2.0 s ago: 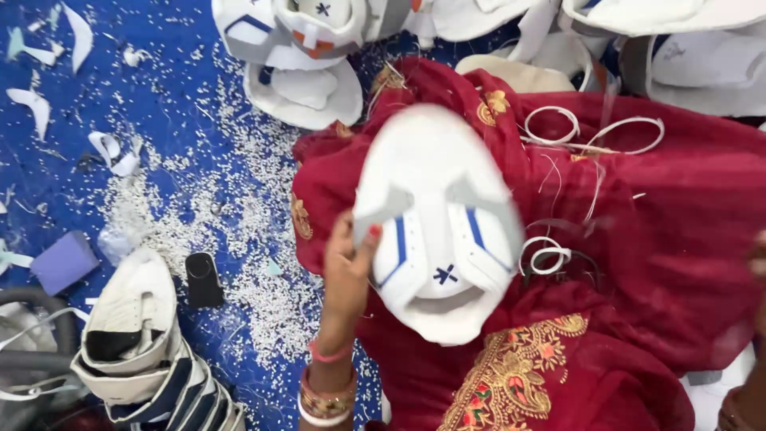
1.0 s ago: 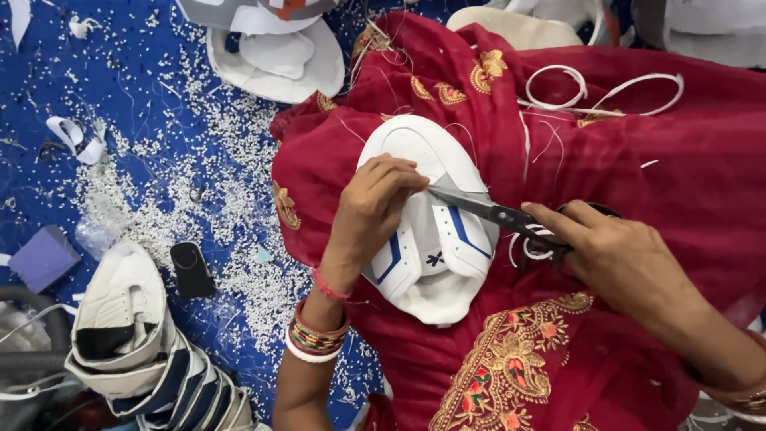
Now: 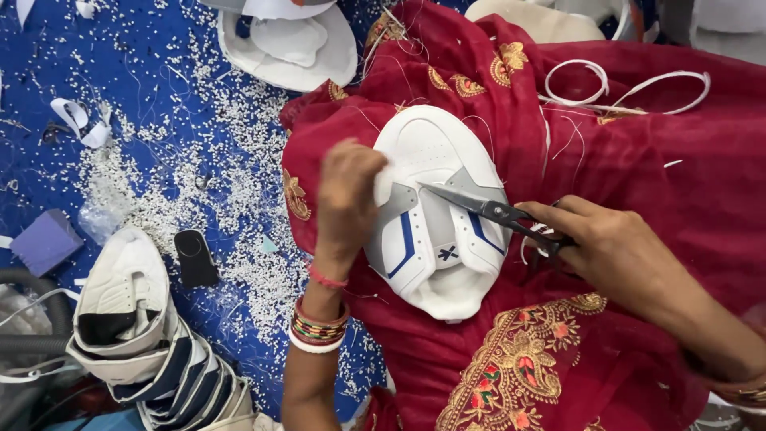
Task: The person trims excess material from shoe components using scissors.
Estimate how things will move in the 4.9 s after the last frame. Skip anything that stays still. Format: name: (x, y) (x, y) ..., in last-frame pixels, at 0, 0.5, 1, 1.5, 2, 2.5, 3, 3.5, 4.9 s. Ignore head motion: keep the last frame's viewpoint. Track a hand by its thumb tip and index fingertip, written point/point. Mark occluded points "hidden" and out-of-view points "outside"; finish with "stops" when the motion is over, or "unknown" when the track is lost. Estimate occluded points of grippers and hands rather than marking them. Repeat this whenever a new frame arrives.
black-handled scissors: (497, 212) (537, 204) (430, 207) (487, 222) (449, 213) (448, 214) (438, 212) (483, 203) (515, 237)
white, grey and blue shoe upper: (437, 212) (438, 224) (370, 218) (383, 207) (387, 206) stops
left hand: (368, 177)/(374, 158) (392, 270)/(378, 224) (292, 280)/(282, 262) (394, 179)/(387, 169) (381, 174)/(378, 170) (374, 172)/(370, 172) (362, 171)/(360, 169) (341, 189)/(313, 175) (431, 216)/(428, 211)
right hand: (556, 251)/(522, 201) (524, 258)/(533, 218) (436, 254)/(430, 209) (504, 259)/(502, 216) (503, 244)/(474, 205) (500, 246)/(473, 206) (488, 237)/(467, 206) (502, 242)/(502, 203) (565, 275)/(548, 232)

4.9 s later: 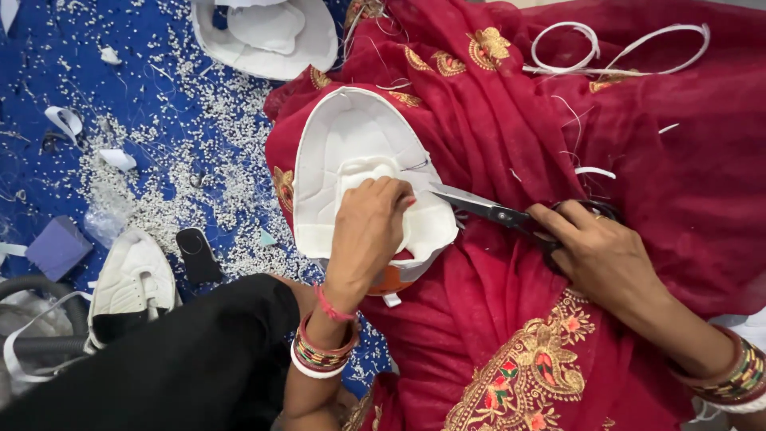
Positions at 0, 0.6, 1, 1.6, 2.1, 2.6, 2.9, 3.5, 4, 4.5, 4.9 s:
black-handled scissors: (505, 215) (541, 196) (516, 212) (485, 253) (486, 242) (469, 236) (438, 235) (506, 204) (523, 167) (488, 105) (546, 57)
white, grey and blue shoe upper: (371, 189) (372, 193) (370, 188) (362, 194) (365, 196) (368, 198) (373, 201) (376, 187) (361, 126) (361, 149) (403, 164)
left hand: (413, 199)/(411, 195) (217, 226)/(132, 254) (411, 247)/(385, 217) (396, 260)/(370, 218) (397, 261)/(370, 220) (338, 221)/(329, 205) (335, 216)/(331, 202) (419, 300)/(406, 265) (362, 192)/(350, 148) (325, 223)/(323, 176) (338, 262)/(381, 217)
right hand: (558, 252)/(538, 208) (534, 241)/(551, 197) (518, 252)/(530, 208) (512, 286)/(506, 244) (526, 274)/(505, 240) (485, 284)/(489, 239) (464, 274)/(461, 235) (504, 256)/(507, 223) (513, 227)/(508, 195) (495, 128)/(468, 134) (502, 151)/(504, 108)

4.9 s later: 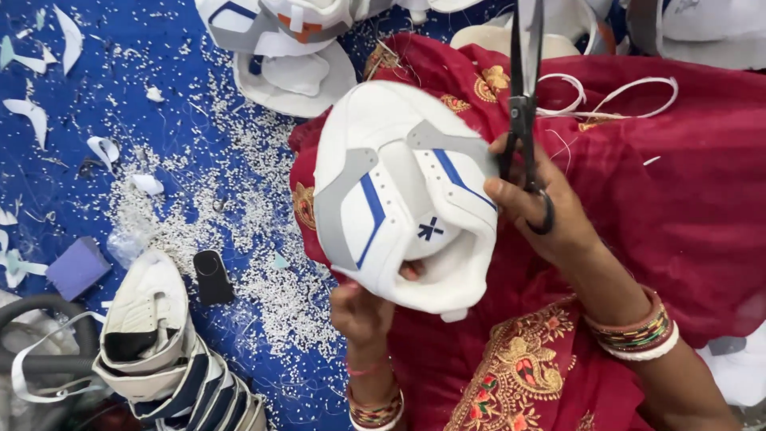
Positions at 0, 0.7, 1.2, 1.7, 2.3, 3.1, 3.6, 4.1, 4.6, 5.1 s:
black-handled scissors: (522, 114) (540, 147) (537, 176) (546, 177) (553, 159) (536, 177) (577, 188) (622, 201) (672, 216) (488, 241)
white, grey and blue shoe upper: (407, 198) (424, 188) (425, 188) (427, 199) (438, 190) (424, 231) hidden hidden hidden hidden
white, grey and blue shoe upper: (308, 17) (308, 17) (308, 17) (308, 17) (308, 17) (308, 17) (308, 17) outside (415, 254) (412, 244)
white, grey and blue shoe upper: (232, 23) (232, 23) (232, 23) (232, 23) (232, 23) (232, 23) (232, 23) (232, 23) (300, 93) (293, 104)
white, grey and blue shoe upper: outside outside outside outside outside outside outside outside (419, 52) (398, 69)
left hand: (347, 281)/(387, 244) (390, 268)/(379, 239) (397, 265)/(376, 228) (399, 269)/(373, 233) (392, 271)/(373, 218) (398, 263)/(387, 276) (291, 100)/(285, 61) (372, 22)/(363, 2) (481, 344)/(463, 343) (404, 155)/(398, 143)
right hand: (491, 185)/(491, 152) (499, 221)/(513, 174) (503, 236)/(518, 192) (507, 238)/(524, 196) (517, 225)/(530, 185) (508, 246)/(520, 208) unknown

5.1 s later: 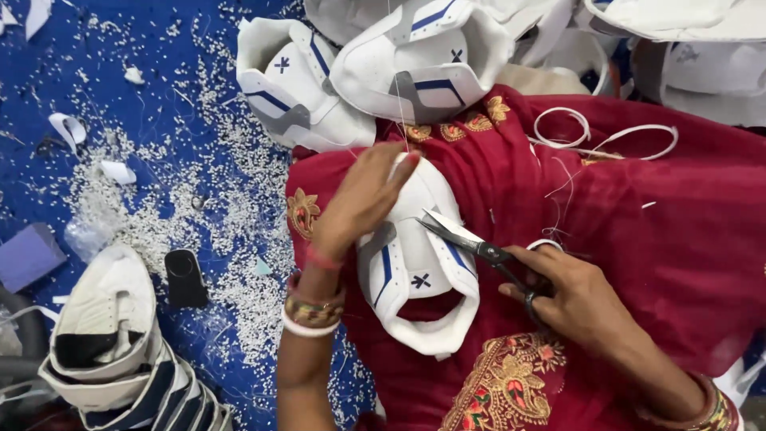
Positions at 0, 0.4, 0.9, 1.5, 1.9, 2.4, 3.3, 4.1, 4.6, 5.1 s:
black-handled scissors: (488, 251) (494, 241) (479, 241) (481, 221) (513, 225) (529, 225) (519, 222) (503, 219) (581, 233) (556, 205)
white, grey and blue shoe upper: (418, 251) (413, 238) (405, 234) (405, 234) (410, 217) (457, 222) (458, 221) (459, 226) (464, 221) (473, 221)
left hand: (414, 158)/(402, 144) (392, 191)/(436, 192) (289, 206)/(376, 172) (271, 245)/(280, 202) (417, 316)/(408, 277) (457, 254)/(450, 242) (425, 203)/(438, 191) (419, 212)/(426, 195) (489, 200)/(468, 179) (473, 185)/(471, 174)
right hand: (507, 292)/(507, 246) (538, 280)/(510, 228) (530, 275)/(499, 229) (483, 273)/(493, 225) (484, 265)/(494, 242) (577, 259)/(559, 217) (586, 251)/(551, 208) (572, 236)/(534, 203) (657, 281)/(626, 234) (626, 231)/(600, 197)

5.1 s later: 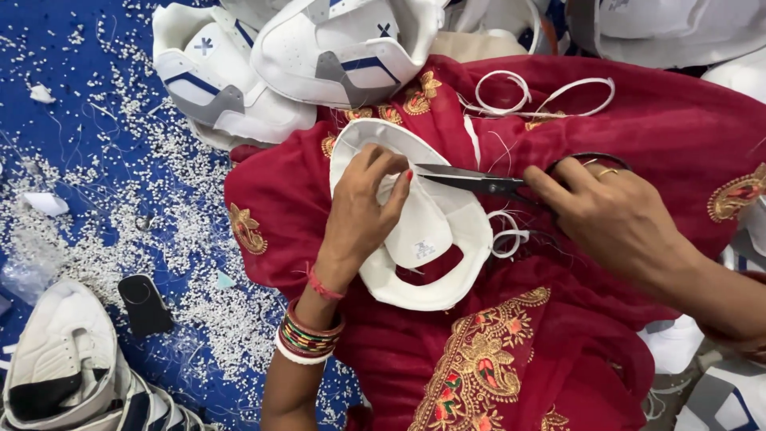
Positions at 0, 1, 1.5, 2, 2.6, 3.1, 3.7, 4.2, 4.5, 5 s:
black-handled scissors: (497, 184) (489, 176) (526, 194) (580, 169) (527, 118) (548, 107) (529, 126) (532, 138) (532, 156) (540, 149)
white, grey and blue shoe upper: (412, 214) (409, 207) (403, 213) (365, 138) (414, 142) (422, 162) (419, 173) (414, 175) (409, 184) (413, 177)
left hand: (406, 177)/(402, 165) (306, 147)/(304, 137) (434, 296)/(408, 260) (336, 235)/(332, 180) (405, 228)/(414, 185) (377, 245)/(362, 204) (388, 245)/(364, 210) (384, 251)/(366, 204) (380, 253)/(357, 207) (396, 248)/(354, 223)
right hand: (567, 201)/(537, 170) (555, 203)/(528, 167) (512, 242)/(524, 210) (547, 229)/(542, 200) (533, 150)/(503, 162) (515, 193)/(516, 145) (501, 199)/(504, 155) (501, 215)/(509, 166) (493, 235)/(513, 181) (492, 223)/(521, 180)

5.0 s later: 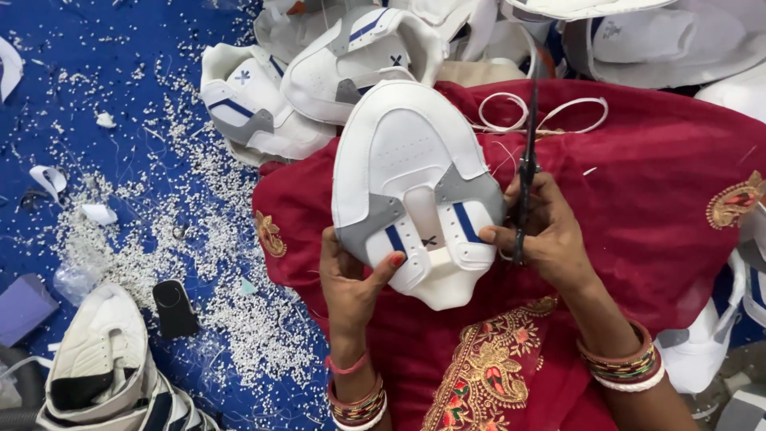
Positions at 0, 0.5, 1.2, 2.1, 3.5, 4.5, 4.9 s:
black-handled scissors: (528, 168) (531, 170) (528, 169) (527, 155) hidden (570, 185) (580, 174)
white, grey and blue shoe upper: (416, 194) (420, 197) (420, 198) (419, 210) hidden hidden hidden
white, grey and blue shoe upper: (259, 103) (259, 103) (259, 103) (259, 103) (262, 104) (265, 184) (249, 194)
white, grey and blue shoe upper: (353, 60) (353, 60) (353, 60) (353, 60) (373, 63) (373, 0) (373, 0)
left hand: (399, 256)/(362, 233) (403, 257)/(360, 215) (399, 253)/(364, 216) (386, 237)/(383, 252) (259, 139)/(219, 81) (287, 221)/(235, 201) (300, 254)/(242, 232)
right hand: (486, 234)/(512, 195) (490, 233)/(516, 197) (487, 234)/(512, 196) (499, 221)/(506, 190) unknown

